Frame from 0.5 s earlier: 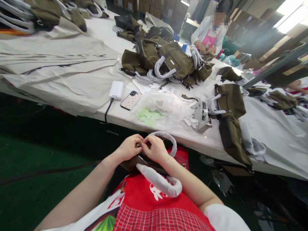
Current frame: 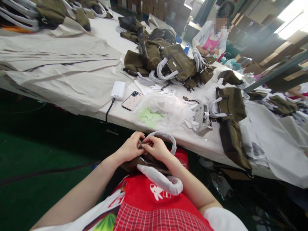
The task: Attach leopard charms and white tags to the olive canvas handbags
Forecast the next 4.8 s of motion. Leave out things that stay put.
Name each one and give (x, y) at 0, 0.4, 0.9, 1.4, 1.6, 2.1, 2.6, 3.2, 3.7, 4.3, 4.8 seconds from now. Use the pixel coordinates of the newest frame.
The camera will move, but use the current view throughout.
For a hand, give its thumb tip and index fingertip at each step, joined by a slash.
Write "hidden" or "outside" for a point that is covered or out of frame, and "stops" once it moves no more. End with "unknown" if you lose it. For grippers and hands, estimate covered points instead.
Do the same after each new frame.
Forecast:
olive canvas handbag with wrapped handles: (147, 163) (149, 161) (150, 163) (151, 159) (156, 157) (158, 158) (159, 158) (157, 159) (156, 157) (155, 157) (152, 158)
left hand: (143, 149)/(144, 140) (144, 150)/(147, 142) (146, 148)/(148, 148) (146, 145)/(147, 146) (145, 145)/(147, 145) (148, 145)/(150, 145) (149, 146)/(149, 145) (148, 146)/(148, 145) (144, 148)/(147, 150) (144, 147)/(147, 148) (147, 149)/(150, 151)
right hand: (143, 147)/(143, 144) (146, 147)/(145, 148) (147, 149)/(149, 150) (149, 142)/(150, 142) (182, 133)/(180, 135) (201, 142)/(199, 142) (202, 142)/(200, 142) (227, 152)/(224, 156) (169, 154)/(173, 159) (172, 155)/(176, 162) (154, 147)/(143, 145)

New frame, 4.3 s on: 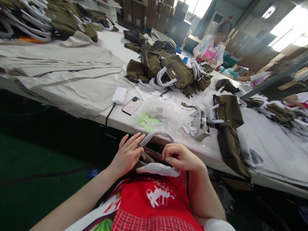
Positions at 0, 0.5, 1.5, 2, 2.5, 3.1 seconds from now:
olive canvas handbag with wrapped handles: (152, 160) (149, 162) (146, 168) (146, 167) (144, 167) (146, 163)
left hand: (141, 151)/(144, 152) (144, 153)/(147, 155) (136, 147)/(137, 152) (136, 148)/(137, 152) (138, 150)/(136, 153) (139, 146)/(135, 150)
right hand: (167, 159)/(171, 166) (151, 151)/(140, 148) (139, 156)/(137, 159) (137, 155)/(136, 161) (139, 155)/(137, 159) (138, 155)/(137, 153)

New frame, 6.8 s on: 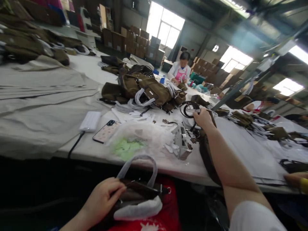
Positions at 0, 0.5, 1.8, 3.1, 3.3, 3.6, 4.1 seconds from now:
olive canvas handbag with wrapped handles: (135, 199) (125, 214) (137, 201) (129, 207) (128, 208) (128, 211) (122, 208)
coiled dark shoulder strap: (188, 110) (124, 147) (127, 147) (119, 156) stops
left hand: (125, 188)/(123, 197) (109, 202)/(110, 208) (138, 168)/(145, 167) (121, 178)/(128, 172) (124, 180)/(127, 178) (122, 177)/(125, 178) (118, 175)/(122, 181)
right hand: (195, 113)/(197, 113) (139, 148)/(137, 140) (120, 193)/(117, 197) (124, 184)/(122, 190) (123, 184)/(120, 191) (121, 186)/(119, 194) (119, 186)/(117, 194)

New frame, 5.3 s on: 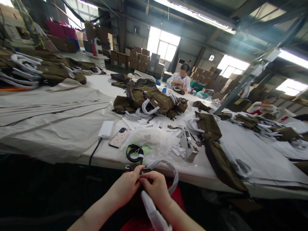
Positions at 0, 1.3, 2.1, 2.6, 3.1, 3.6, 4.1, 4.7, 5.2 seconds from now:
olive canvas handbag with wrapped handles: (144, 192) (143, 193) (141, 190) (142, 185) (136, 192) (141, 205) (138, 210) (137, 203) (131, 190)
coiled dark shoulder strap: (135, 153) (135, 153) (134, 152) (134, 150) (129, 149) (139, 188) (143, 203) (141, 196) hidden
left hand: (138, 182)/(144, 168) (143, 183)/(143, 187) (138, 168)/(139, 172) (129, 150)/(126, 149) (129, 150)/(131, 150) (140, 189)/(139, 192) (145, 207)/(146, 197) (143, 185)/(146, 181) (134, 190)/(136, 187)
right hand: (142, 180)/(139, 180) (141, 186)/(139, 186) (148, 183)/(147, 177) (156, 210)/(154, 212) (140, 213)/(141, 211) (139, 225)/(143, 218) (150, 217)/(146, 201) (146, 202)/(145, 203) (163, 187)/(160, 179)

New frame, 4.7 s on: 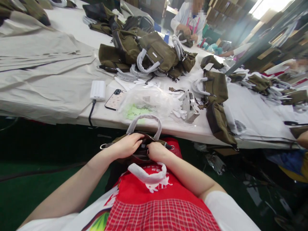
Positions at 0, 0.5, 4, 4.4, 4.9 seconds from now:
olive canvas handbag with wrapped handles: (140, 153) (133, 144) (139, 132) (136, 132) (137, 128)
leopard charm with metal ring: hidden hidden (197, 123) (214, 113) (197, 100)
left hand: (143, 140)/(147, 138) (136, 144)/(137, 142) (156, 138)/(160, 129) (154, 127)/(152, 115) unknown
right hand: (148, 151)/(147, 152) (163, 142)/(160, 136) (204, 124)/(197, 123) (218, 115)/(213, 114) (200, 96)/(197, 99)

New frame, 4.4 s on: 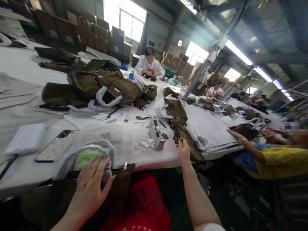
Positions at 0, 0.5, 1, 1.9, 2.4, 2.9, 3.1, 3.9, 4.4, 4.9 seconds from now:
olive canvas handbag with wrapped handles: (77, 196) (78, 190) (79, 185) (80, 198) stops
leopard charm with metal ring: (177, 137) (162, 125) (173, 122) (125, 203) (128, 188) (126, 191) (124, 194) (118, 197) (116, 196) (117, 194)
right hand: (179, 139)/(177, 138) (165, 122)/(163, 124) (175, 120)/(173, 120) (131, 201)/(127, 208) (134, 179)/(131, 182) (132, 183)/(129, 185) (130, 187)/(126, 188) (123, 191)/(122, 191) (122, 189)/(118, 198) (123, 192)/(125, 200)

